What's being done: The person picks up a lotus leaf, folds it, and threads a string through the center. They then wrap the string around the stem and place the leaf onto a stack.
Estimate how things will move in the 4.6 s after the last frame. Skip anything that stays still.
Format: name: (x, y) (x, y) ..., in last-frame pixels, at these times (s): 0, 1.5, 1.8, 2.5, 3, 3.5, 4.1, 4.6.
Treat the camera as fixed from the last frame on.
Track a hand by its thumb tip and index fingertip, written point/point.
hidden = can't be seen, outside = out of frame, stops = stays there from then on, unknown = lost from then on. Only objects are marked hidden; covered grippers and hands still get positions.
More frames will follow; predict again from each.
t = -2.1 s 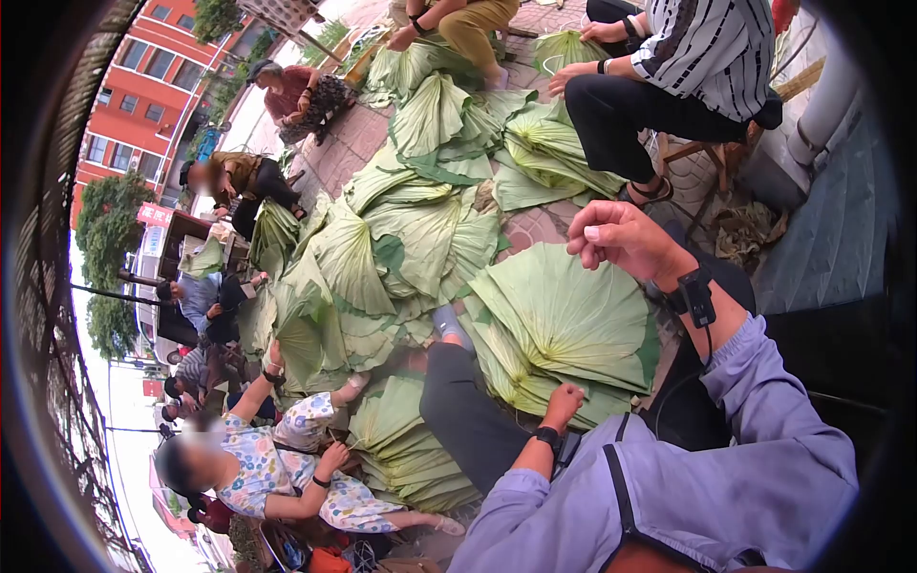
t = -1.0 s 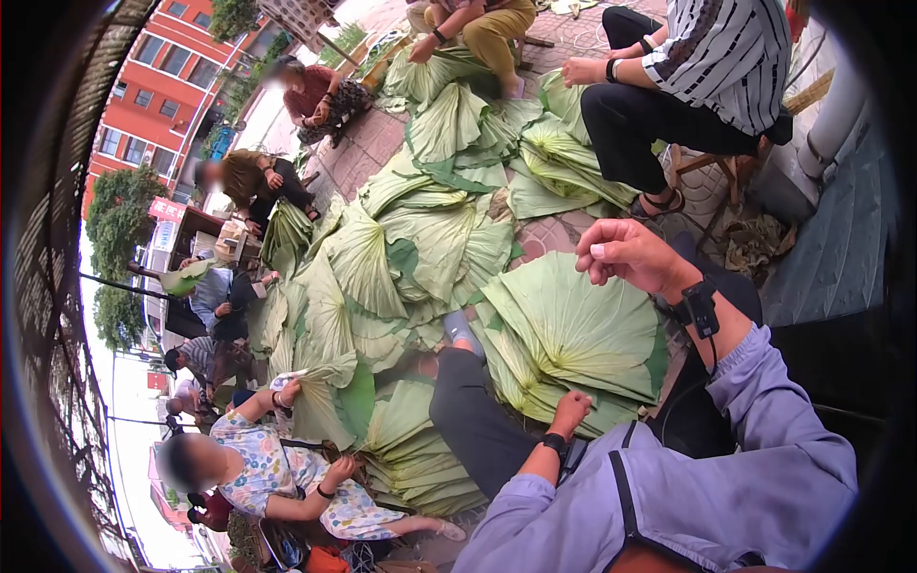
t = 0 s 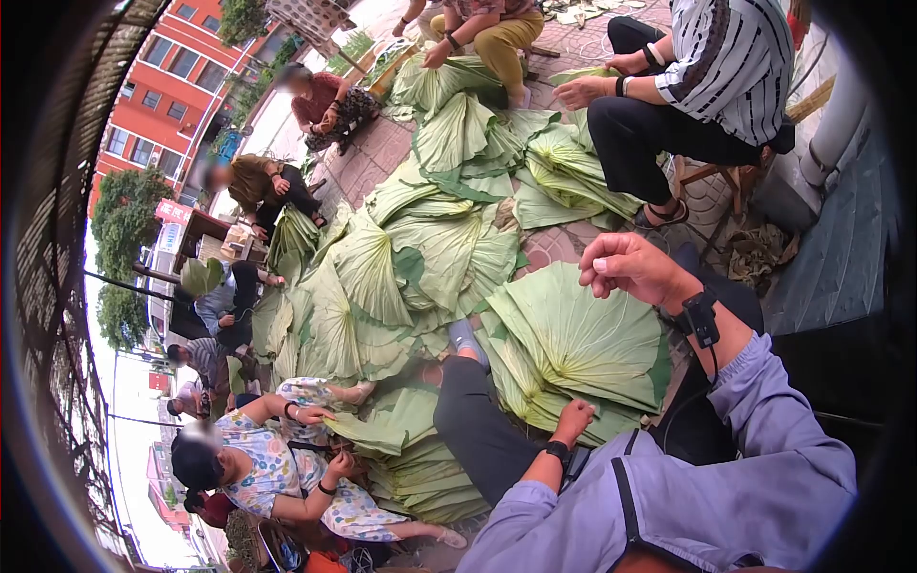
left hand: (594, 405)/(592, 408) (386, 392)/(390, 382) (345, 390)/(349, 384) (498, 309)/(498, 307) (542, 361)/(536, 364) (548, 362)/(537, 361) (561, 351)/(554, 354) (562, 349)/(558, 346)
right hand: (599, 264)/(588, 265) (615, 264)/(602, 262) (622, 262)/(609, 260) (628, 250)/(615, 250) (608, 258)/(597, 259) unknown

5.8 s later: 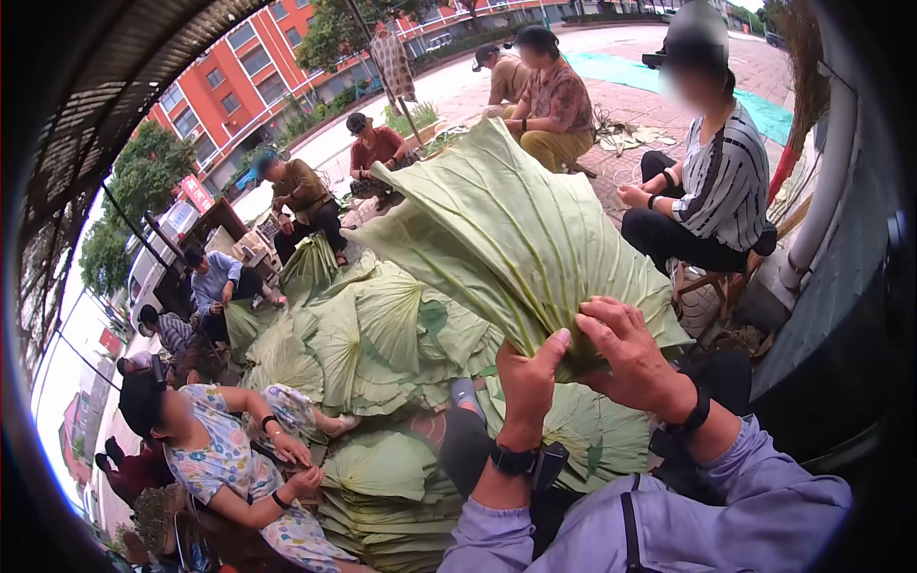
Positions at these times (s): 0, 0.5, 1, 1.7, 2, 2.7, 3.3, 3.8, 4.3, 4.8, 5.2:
pale green folded lotus leaf: (530, 236) (552, 217) (563, 347) (573, 312) (544, 367) (538, 407) (546, 365) (569, 349) (554, 342) (444, 227) (471, 260)
ribbed green folded lotus leaf: (423, 251) (449, 218) (522, 362) hidden hidden (582, 445) (568, 420) (554, 415) (543, 406) (531, 396) (531, 391)
left hand: (563, 334)/(555, 313) (575, 341)/(571, 326) (557, 390)/(556, 381) (541, 423)/(536, 417) (534, 442)/(532, 424) (528, 447)/(523, 427) (539, 420)/(537, 411) (537, 419)/(534, 413) (540, 418)/(536, 412) (541, 414)/(539, 409) (543, 410)/(541, 406)
right hand: (584, 376)/(584, 321) (576, 395)/(591, 325) (596, 394)/(588, 383) (647, 315)/(637, 298) (621, 366)/(621, 359) (612, 392)/(609, 387) (625, 340)/(620, 340) (630, 330)/(627, 327) (599, 295)/(597, 298) (473, 218)/(472, 227) (504, 317)/(507, 320)

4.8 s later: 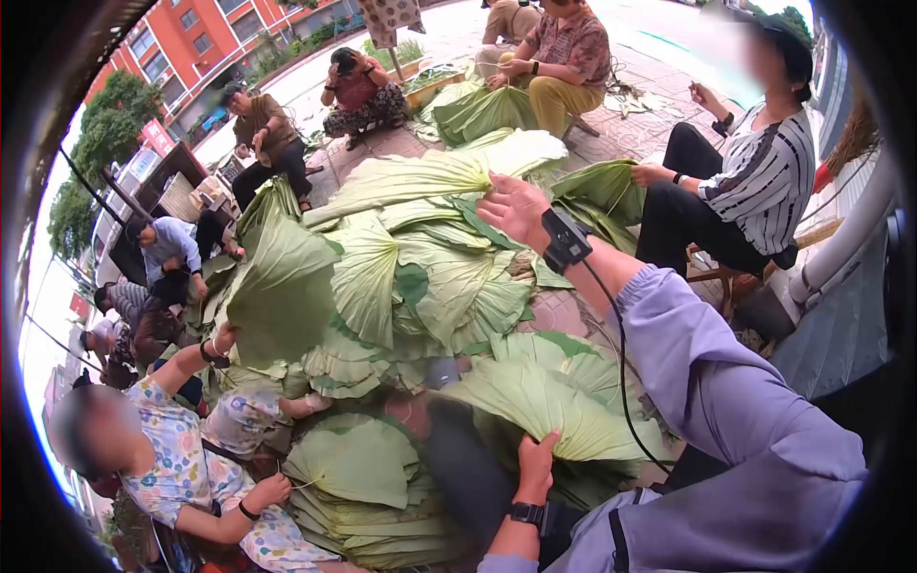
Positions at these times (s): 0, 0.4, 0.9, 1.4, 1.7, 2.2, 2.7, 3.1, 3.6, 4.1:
pale green folded lotus leaf: (430, 175) (463, 217) stops
ribbed green folded lotus leaf: (545, 408) (544, 400) (532, 382) (534, 374) (563, 376) (593, 340) (587, 356) (596, 358) (608, 354) (643, 364)
left hand: (557, 432)/(553, 423) (560, 428)/(555, 419) (564, 430)/(561, 424) (576, 439)/(580, 438) (584, 440)/(587, 432) (561, 436)/(558, 432) (583, 446)/(581, 441) (569, 433)/(568, 421) (576, 429)/(581, 430) (598, 444)/(597, 446)
right hand: (494, 174)/(488, 185) (525, 315)/(524, 315) (575, 460)/(573, 434) (578, 458)/(592, 437) (602, 439)/(607, 430) (668, 371)/(664, 365) (682, 363)/(677, 359) (663, 387)/(654, 377) (674, 379)/(666, 361) (704, 358)/(697, 351)

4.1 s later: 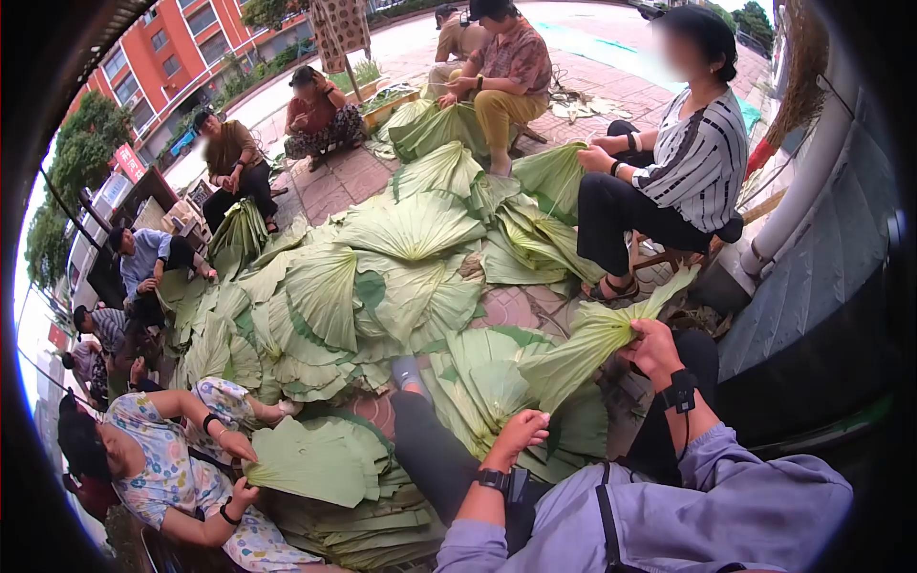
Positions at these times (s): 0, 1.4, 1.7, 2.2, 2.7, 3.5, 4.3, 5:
ribbed green folded lotus leaf: (590, 344) (336, 241) (337, 278) stops
blemished green lotus leaves: (523, 394) (523, 394) (523, 394) (523, 394) (523, 394) (523, 394) (538, 374) (553, 326)
thin white string: hidden hidden hidden (586, 354) (604, 326) (580, 305) (587, 302) hidden
left hand: (546, 415)/(548, 419) (543, 410)/(541, 411) (545, 415)/(542, 412) (536, 426)/(532, 429) (510, 417)/(510, 421) (504, 416)/(498, 420) (534, 394)/(525, 394) (566, 350)/(555, 333)
right hand: (636, 323)/(630, 319) (390, 217)/(395, 227) (485, 318)/(487, 323) (618, 301)/(615, 306) (613, 293)/(606, 295) (597, 299)/(591, 304) (597, 306)/(590, 309) (616, 295)/(609, 298)

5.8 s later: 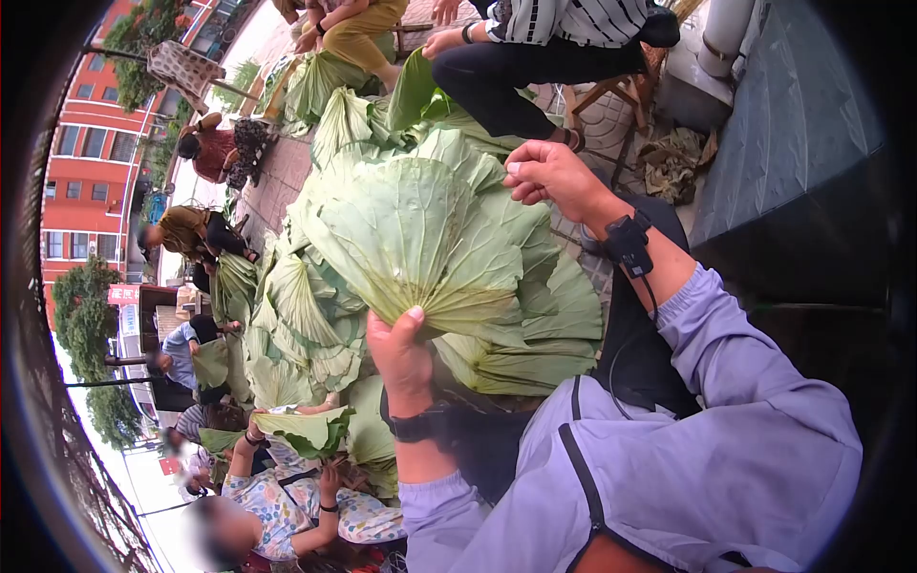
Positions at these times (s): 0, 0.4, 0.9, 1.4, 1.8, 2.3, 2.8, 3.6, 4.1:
blemished green lotus leaves: (415, 241) (380, 225) (436, 207) (363, 173) (270, 171) (469, 261) (550, 296) (279, 247) (295, 277)
thin white string: hidden hidden hidden hidden (537, 236) (529, 236) (520, 236) (499, 212) (503, 243)
left hand: (415, 310)/(398, 285) (389, 303)/(373, 281) (377, 302)/(368, 277) (312, 302)/(296, 283) (289, 292)/(266, 276) (446, 293)/(436, 273) (525, 327)/(528, 307) (318, 307)/(327, 306) (541, 358)/(544, 360)
right hand: (511, 166)/(510, 169) (526, 164)/(524, 166) (522, 163)/(518, 163) (511, 176)/(508, 178) (514, 179)/(512, 181) (511, 175)/(510, 177) (503, 181)/(503, 183) (510, 168)/(510, 172) (491, 196)/(493, 198)

